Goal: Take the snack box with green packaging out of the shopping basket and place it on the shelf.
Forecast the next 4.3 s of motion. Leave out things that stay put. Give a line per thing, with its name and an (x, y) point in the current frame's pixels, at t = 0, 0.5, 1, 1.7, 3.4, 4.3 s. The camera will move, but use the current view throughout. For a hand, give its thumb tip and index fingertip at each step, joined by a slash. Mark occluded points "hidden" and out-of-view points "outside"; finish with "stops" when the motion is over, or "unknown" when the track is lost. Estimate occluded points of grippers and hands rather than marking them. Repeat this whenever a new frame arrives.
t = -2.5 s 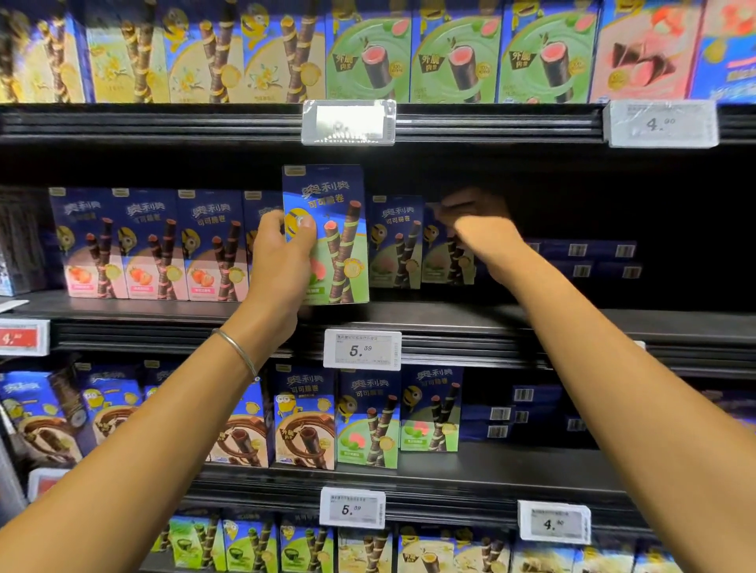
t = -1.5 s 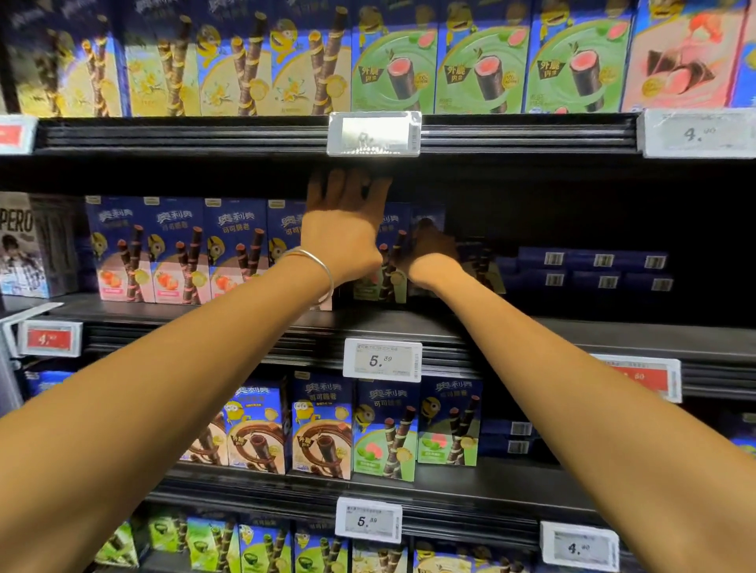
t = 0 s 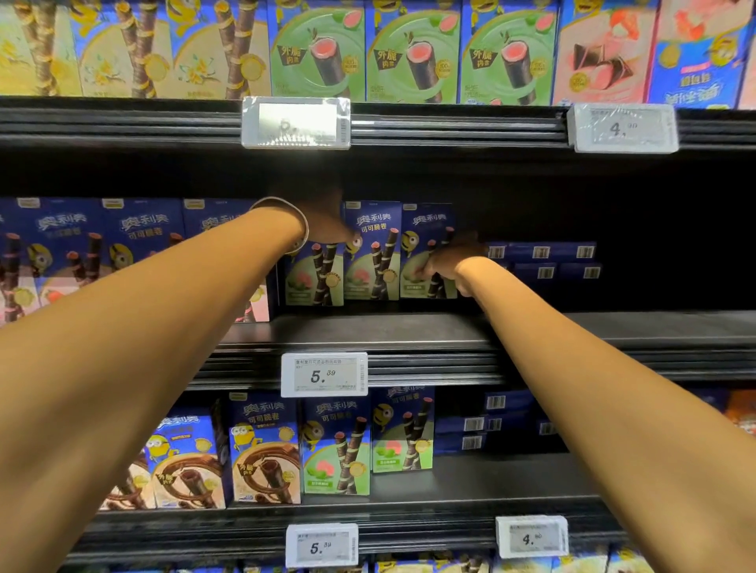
left hand: (358, 238)/(340, 219) (355, 236)/(339, 204) (362, 242)/(352, 204) (369, 250)/(355, 202) (370, 252)/(348, 213) (378, 236)/(353, 195)

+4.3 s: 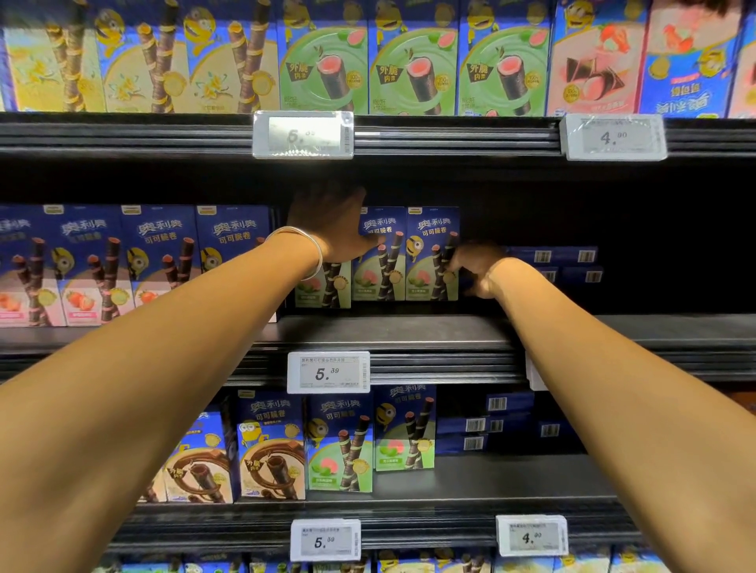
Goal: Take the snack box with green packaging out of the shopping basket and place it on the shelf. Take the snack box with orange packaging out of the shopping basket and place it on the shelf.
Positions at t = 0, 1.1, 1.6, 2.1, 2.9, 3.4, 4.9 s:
left hand: (381, 240)/(358, 201) outside/(315, 568) outside outside outside outside outside
right hand: (444, 262)/(440, 259) outside/(576, 536) outside outside outside outside outside

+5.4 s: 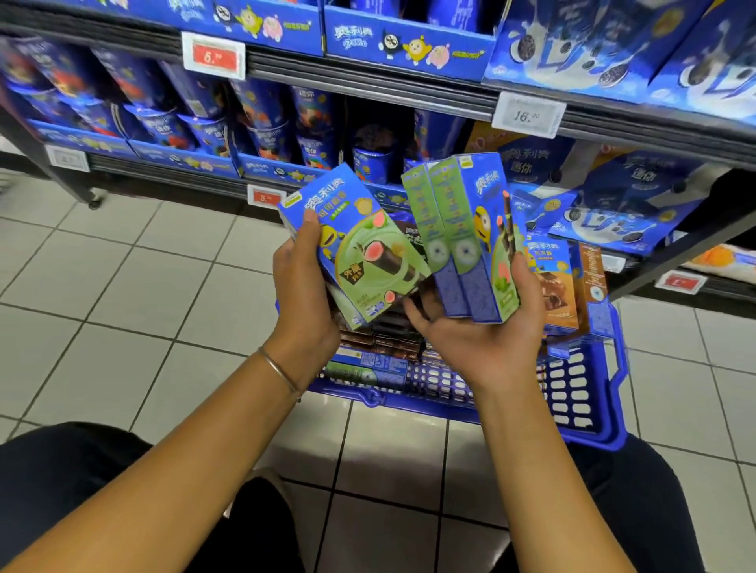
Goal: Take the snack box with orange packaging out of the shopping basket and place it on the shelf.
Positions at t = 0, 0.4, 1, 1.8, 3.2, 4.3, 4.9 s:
pair of green and blue wafer roll boxes: (470, 239) (420, 215) hidden hidden hidden hidden hidden
stack of green and blue snack boxes: (354, 246) (293, 213) hidden hidden hidden hidden hidden
left hand: (311, 220)/(342, 224) (262, 207)/(263, 232) unknown
right hand: (501, 253)/(448, 241) (450, 235)/(414, 227) unknown

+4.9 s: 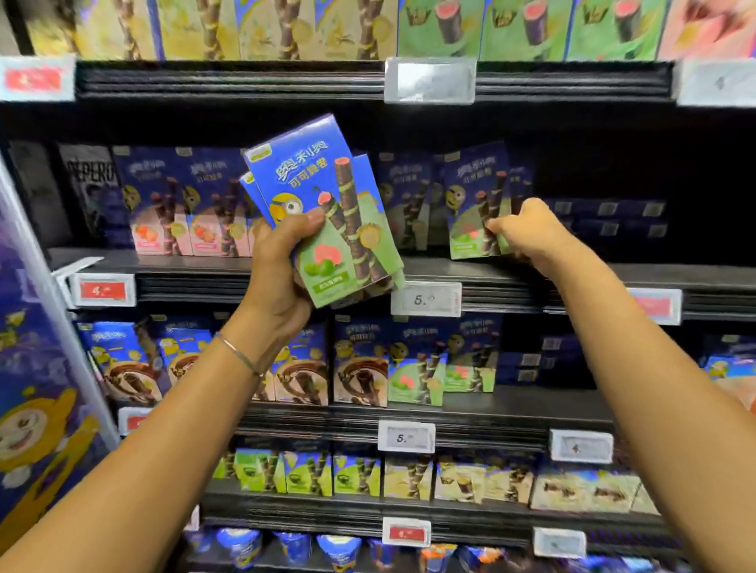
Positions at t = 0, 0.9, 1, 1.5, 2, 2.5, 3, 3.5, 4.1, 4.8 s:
pair of green and blue wafer roll boxes: (480, 201) (508, 195) (507, 196) (503, 198) hidden hidden hidden hidden hidden hidden
green and blue wafer roll box: (321, 210) (343, 195) (341, 196) (346, 197) (359, 196) (373, 191) (396, 193) (495, 200) (481, 209) (477, 204)
stack of green and blue snack boxes: (319, 234) (337, 218) (336, 219) (340, 220) (349, 216) (353, 212) (350, 208) (388, 206) (433, 196) (437, 197)
left hand: (325, 215)/(323, 214) (346, 204)/(335, 202) (344, 200)/(335, 200) (340, 205)/(337, 205) (356, 207)/(348, 195) (382, 196)/(357, 191) (325, 176)/(342, 182) (405, 184)/(407, 183) (448, 184)/(458, 194) (453, 182)/(460, 190)
right hand: (487, 223)/(499, 226) (475, 231)/(482, 228) (475, 232)/(483, 230) (473, 235)/(484, 222) (453, 184)/(463, 193) (396, 196)/(406, 188) (419, 191)/(425, 191) (502, 201)/(512, 202) (482, 226)/(484, 224) (494, 239)/(504, 236)

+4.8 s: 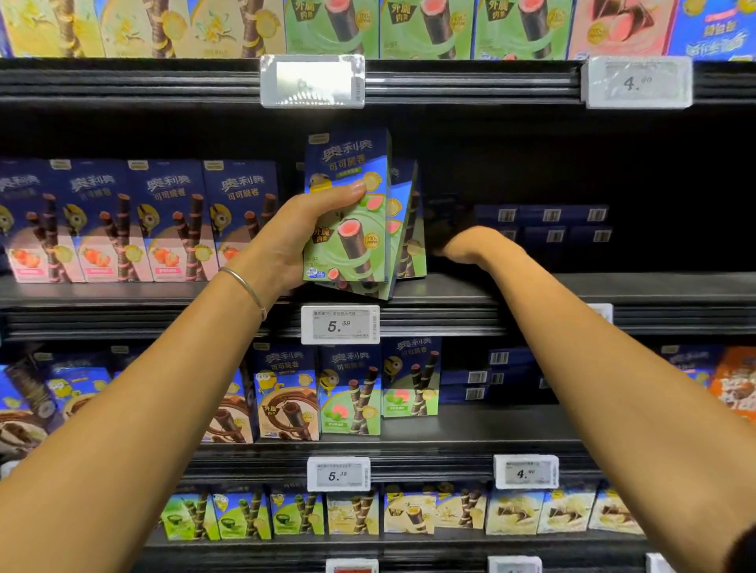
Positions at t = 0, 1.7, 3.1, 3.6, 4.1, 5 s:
green and blue wafer roll box: hidden (442, 212) (467, 214) (445, 214) stops
stack of green and blue snack boxes: (350, 210) (332, 211) (342, 212) stops
left hand: (365, 194)/(376, 202) (348, 193)/(357, 201) (356, 192)/(364, 201) (350, 193)/(360, 202) stops
right hand: (432, 251)/(446, 246) (447, 205)/(461, 197) (439, 219)/(502, 176) (452, 245)/(466, 237) (454, 241)/(473, 220) (454, 245)/(464, 233)

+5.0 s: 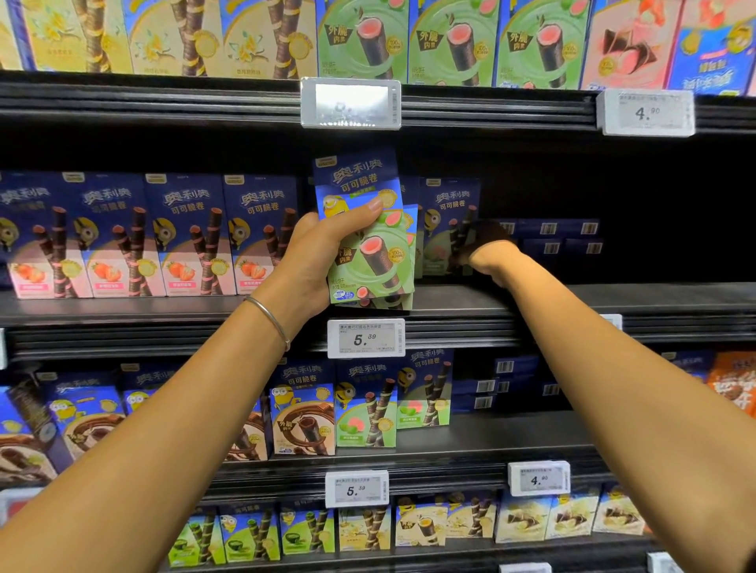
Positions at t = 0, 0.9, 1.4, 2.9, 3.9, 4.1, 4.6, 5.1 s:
left hand: (380, 210)/(379, 214) (381, 213)/(382, 216) (383, 213)/(380, 215) (385, 213)/(385, 215) (393, 212)/(394, 213) (391, 212)/(390, 215) stops
right hand: (461, 257)/(469, 246) (475, 255)/(479, 252) (480, 264)/(481, 261) (459, 256)/(460, 258) (463, 257)/(472, 257) (463, 250)/(467, 249) (419, 194)/(427, 209) (456, 264)/(483, 272)

